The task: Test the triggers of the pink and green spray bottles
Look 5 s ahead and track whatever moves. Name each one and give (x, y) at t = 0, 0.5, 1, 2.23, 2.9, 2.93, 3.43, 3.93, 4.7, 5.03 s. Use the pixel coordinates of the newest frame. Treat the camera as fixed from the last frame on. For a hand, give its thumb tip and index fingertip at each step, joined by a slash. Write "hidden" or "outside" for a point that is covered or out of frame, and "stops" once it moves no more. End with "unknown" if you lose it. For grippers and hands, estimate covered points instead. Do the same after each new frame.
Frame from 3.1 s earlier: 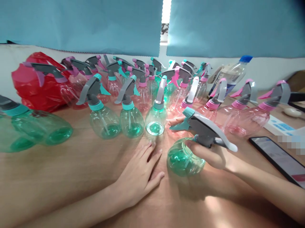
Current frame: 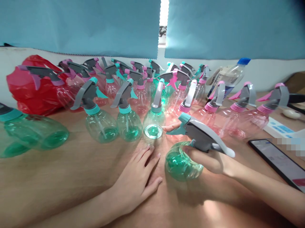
right hand: (188, 148)/(201, 155) (188, 144)/(192, 151) (186, 146)/(170, 139) (190, 149)/(171, 134) (188, 147)/(197, 151) (188, 147)/(201, 152) (181, 144)/(167, 129) (181, 146)/(166, 121) (183, 148)/(163, 121) (187, 149)/(183, 148)

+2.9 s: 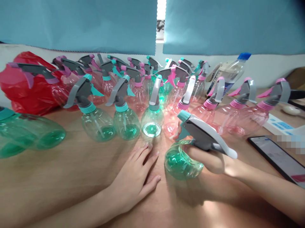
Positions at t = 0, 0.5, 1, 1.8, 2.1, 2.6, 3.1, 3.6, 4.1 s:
green spray bottle with grey and teal trigger head: (188, 150) (187, 150) (187, 149) (188, 151) (188, 152) (189, 160) (187, 161) stops
right hand: (186, 145)/(198, 150) (178, 142)/(164, 127) (178, 144)/(163, 119) (180, 147)/(159, 119) (184, 148)/(181, 146) (190, 158)/(186, 155) (177, 156)/(157, 129) (175, 157)/(160, 135) (178, 156)/(165, 148)

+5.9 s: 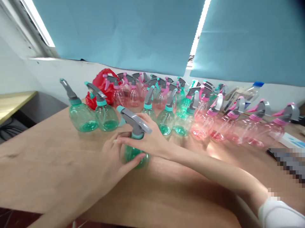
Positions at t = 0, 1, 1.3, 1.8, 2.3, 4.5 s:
green spray bottle with grey and teal trigger head: (136, 143) (126, 116) (126, 115) (126, 111) stops
green spray bottle with grey and teal trigger head: (148, 110) (147, 115) (147, 114) (146, 118) (158, 136) hidden
left hand: (139, 151)/(133, 135) (127, 120)/(121, 115) (127, 119)/(121, 113) (126, 119)/(116, 105) (156, 152)/(150, 125) (198, 162)/(196, 148)
right hand: (118, 142)/(125, 126) (140, 119)/(149, 109) (139, 117)/(148, 111) (141, 122)/(144, 111) (163, 146)/(154, 126) unknown

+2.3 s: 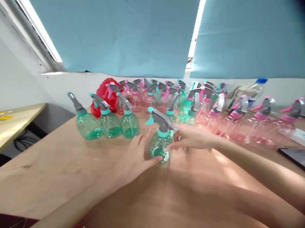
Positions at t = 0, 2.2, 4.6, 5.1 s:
green spray bottle with grey and teal trigger head: (162, 141) hidden hidden (241, 136)
left hand: (161, 157)/(153, 130) (204, 165)/(201, 151) stops

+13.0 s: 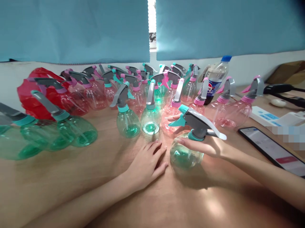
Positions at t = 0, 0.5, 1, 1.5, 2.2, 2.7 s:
green spray bottle with grey and teal trigger head: hidden (188, 146) (157, 153) (117, 140) (93, 134) (96, 129)
left hand: (166, 163)/(167, 148) (167, 165)/(167, 150) (136, 167)/(140, 156) (124, 183)/(128, 165) (122, 200)/(131, 188) (121, 199)/(130, 187)

